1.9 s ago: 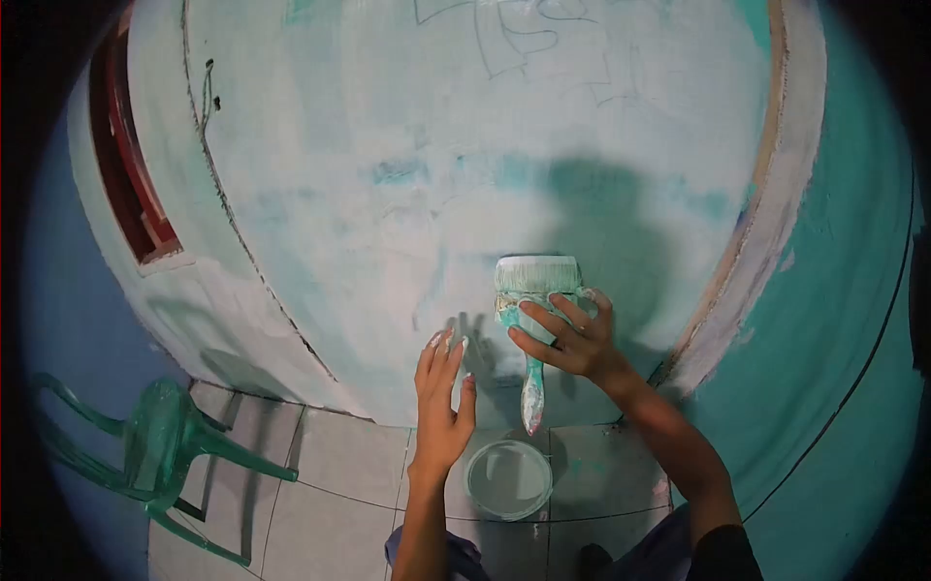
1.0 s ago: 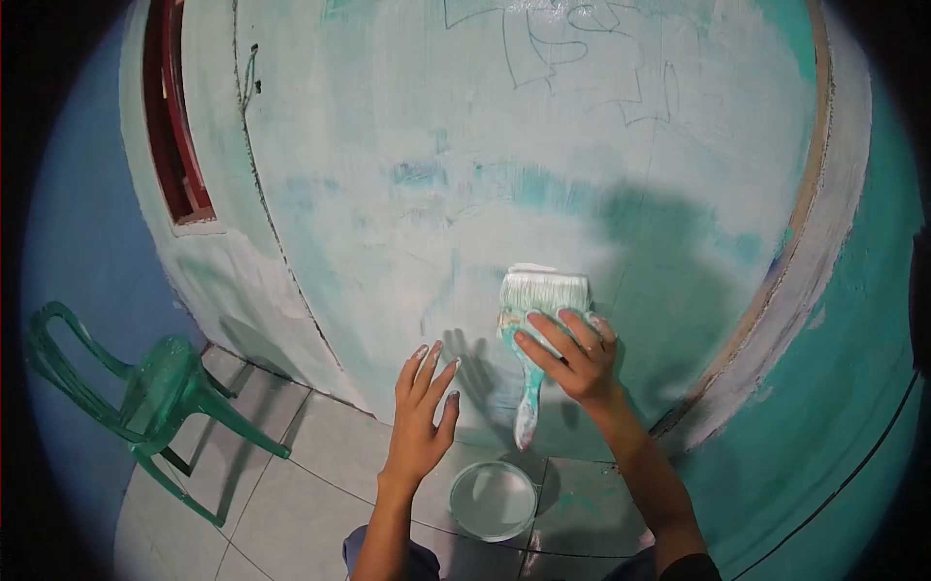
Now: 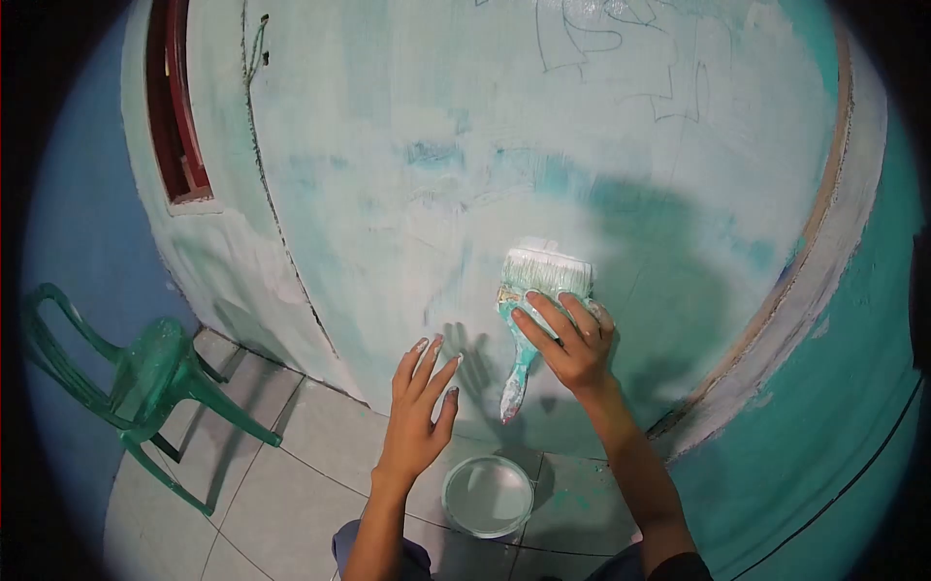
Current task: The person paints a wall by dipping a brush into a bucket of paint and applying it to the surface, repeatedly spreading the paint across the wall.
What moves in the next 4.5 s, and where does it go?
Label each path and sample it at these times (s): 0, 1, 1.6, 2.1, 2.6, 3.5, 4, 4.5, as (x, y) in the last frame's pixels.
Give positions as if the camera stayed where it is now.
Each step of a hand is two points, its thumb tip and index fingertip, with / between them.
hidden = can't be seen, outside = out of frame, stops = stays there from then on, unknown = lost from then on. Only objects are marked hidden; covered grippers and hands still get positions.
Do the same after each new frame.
wide teal and white paintbrush: (537, 309) (554, 317) (538, 343) (536, 312) (530, 339) (556, 317) (553, 315) (538, 361)
right hand: (528, 322)/(518, 312) (548, 324)/(536, 314) (530, 354)/(517, 353) (534, 319)/(515, 314) (525, 352)/(508, 350) (557, 322)/(535, 318) (551, 319)/(536, 307) (541, 365)/(522, 358)

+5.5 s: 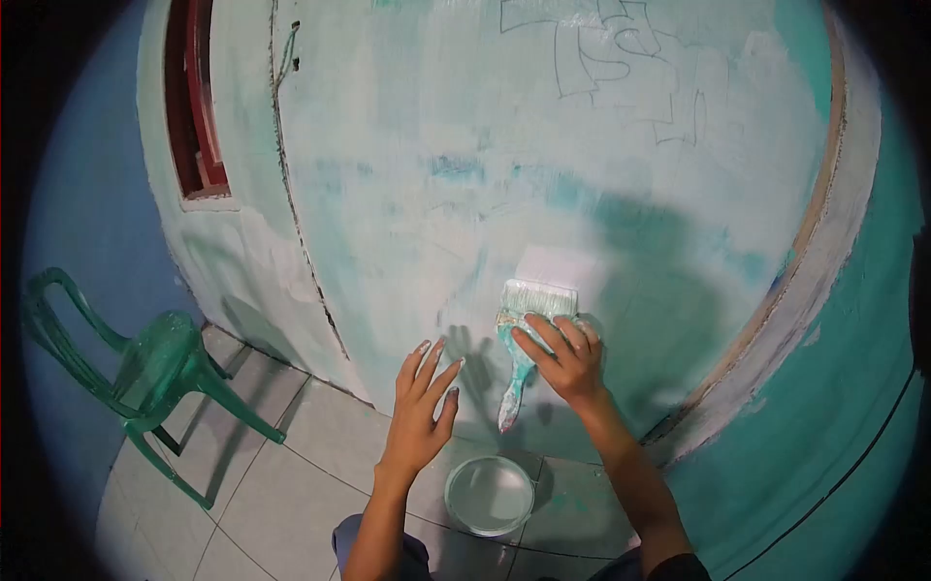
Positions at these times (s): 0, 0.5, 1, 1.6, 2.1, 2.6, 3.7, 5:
wide teal and white paintbrush: (531, 331) (509, 416) (513, 376) (500, 428) (521, 365) (514, 392) (509, 417) (521, 362)
right hand: (534, 338)/(517, 327) (517, 414)/(499, 409) (531, 374)/(512, 359) (511, 426)/(492, 417) (526, 371)/(508, 364) (523, 394)/(504, 388) (516, 416)/(497, 406) (523, 368)/(508, 362)

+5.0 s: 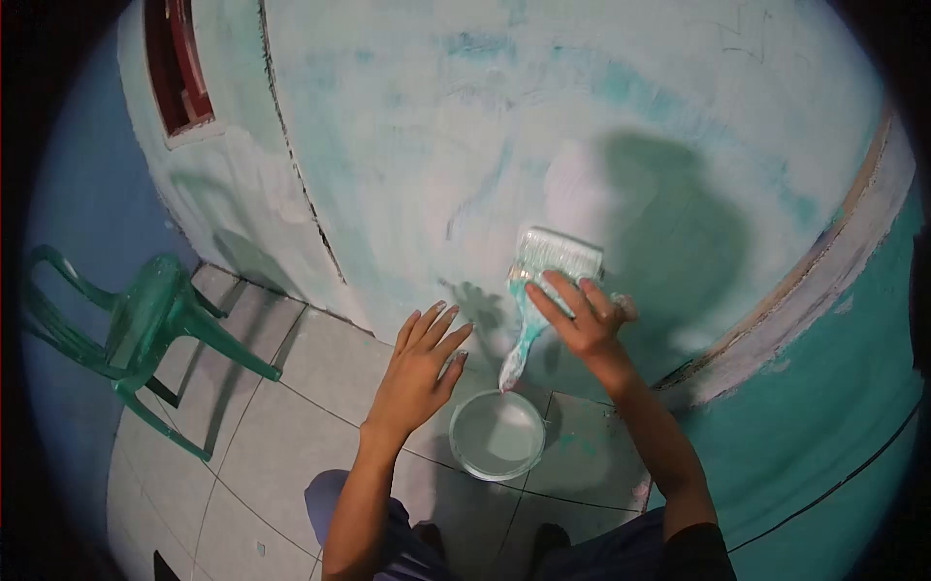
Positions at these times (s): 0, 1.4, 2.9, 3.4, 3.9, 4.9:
wide teal and white paintbrush: (544, 286) (514, 367) (506, 423) (498, 453) (503, 446) (508, 442)
left hand: (461, 356)/(470, 323) (459, 356)/(468, 324) (453, 381)/(459, 351) (452, 452)/(458, 419) (455, 444)/(463, 412) (477, 457)/(486, 429)
right hand: (546, 293)/(529, 284) (526, 367)/(508, 356) (517, 418)/(496, 417) (507, 451)/(496, 448) (516, 450)/(501, 442) (517, 449)/(508, 448)

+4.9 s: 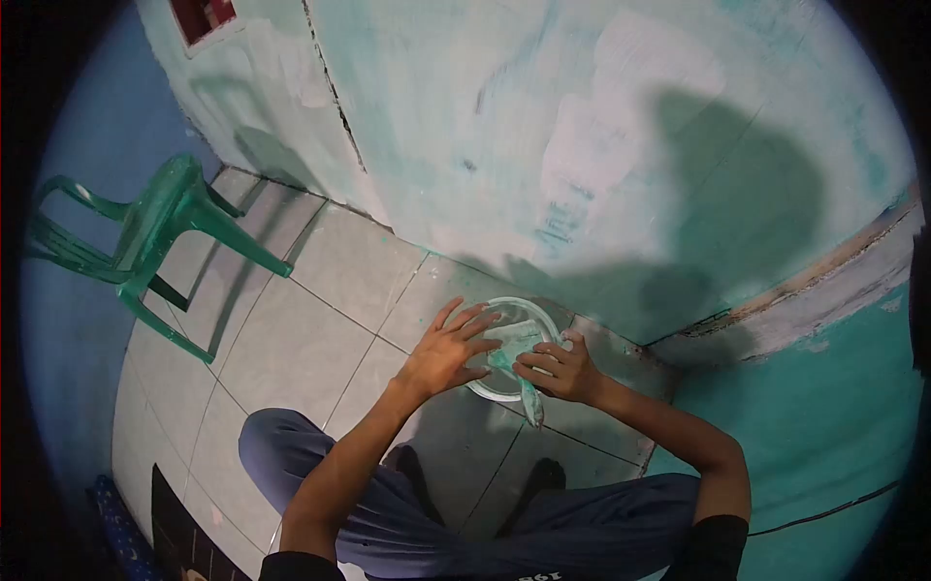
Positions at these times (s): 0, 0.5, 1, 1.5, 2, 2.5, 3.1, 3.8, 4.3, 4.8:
wide teal and white paintbrush: (519, 359) (526, 352) (573, 267) (559, 230) (565, 227) (559, 241) (571, 223) (553, 248) (547, 261) (533, 275)
left hand: (482, 370)/(496, 339) (485, 356)/(496, 339) (496, 288)/(500, 234) (498, 279)/(497, 250) (516, 304)/(519, 299) (514, 313)/(516, 309) (517, 303)/(516, 298) (508, 318)/(510, 311) (506, 327)/(504, 322) (492, 312)/(490, 303)
right hand: (527, 368)/(517, 366) (527, 355)/(507, 344) (569, 290)/(543, 277) (547, 254)/(525, 241) (552, 251)/(530, 239) (555, 254)/(537, 236) (565, 237)/(543, 220) (552, 263)/(530, 244) (546, 276)/(525, 256) (539, 286)/(519, 260)

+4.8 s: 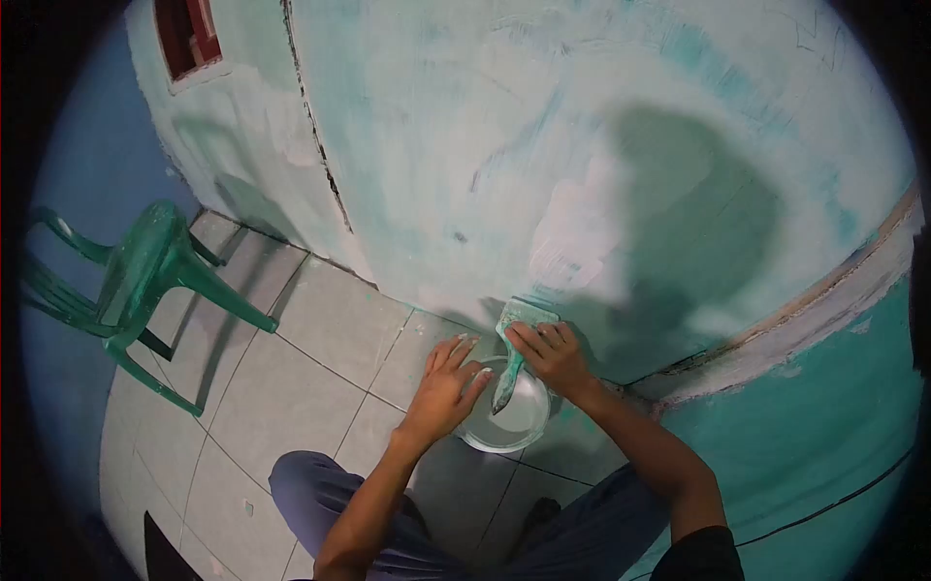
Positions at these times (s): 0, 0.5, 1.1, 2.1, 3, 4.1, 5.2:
wide teal and white paintbrush: (522, 337) (527, 329) (548, 315) (541, 320) (520, 336) (550, 307) (568, 279)
right hand: (528, 346)/(509, 325) (535, 338)/(519, 317) (560, 322)/(542, 302) (551, 329)/(528, 315) (532, 345)/(510, 334) (556, 317)/(540, 294) (564, 290)/(541, 278)

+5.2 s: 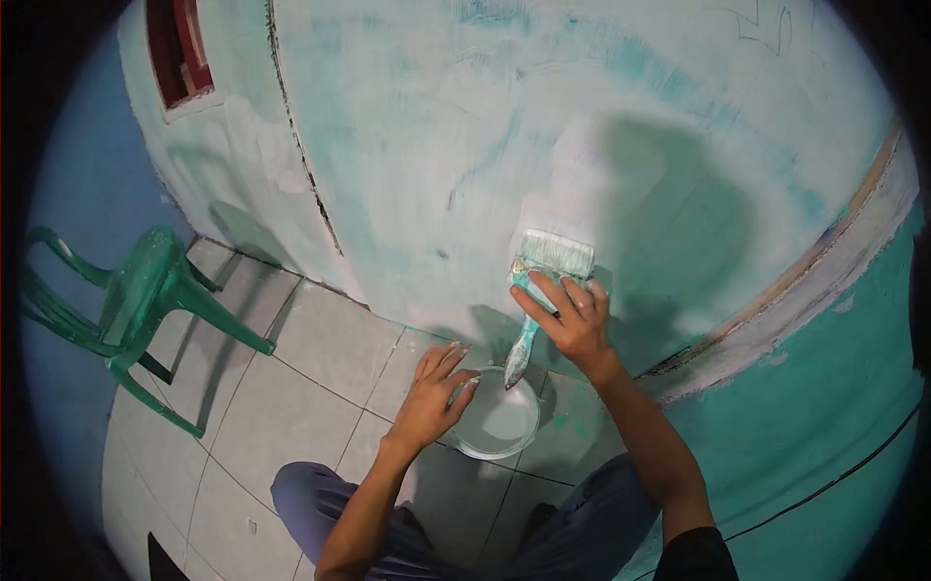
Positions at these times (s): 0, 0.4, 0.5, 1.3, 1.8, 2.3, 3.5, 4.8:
wide teal and white paintbrush: (543, 286) (529, 313) (525, 321) (525, 320) (506, 353) (523, 315) (528, 308) (520, 354)
right hand: (540, 297)/(517, 287) (527, 320)/(504, 313) (522, 330)/(501, 323) (524, 328)/(501, 318) (511, 357)/(489, 345) (540, 324)/(514, 299) (542, 320)/(512, 294) (521, 357)/(503, 350)

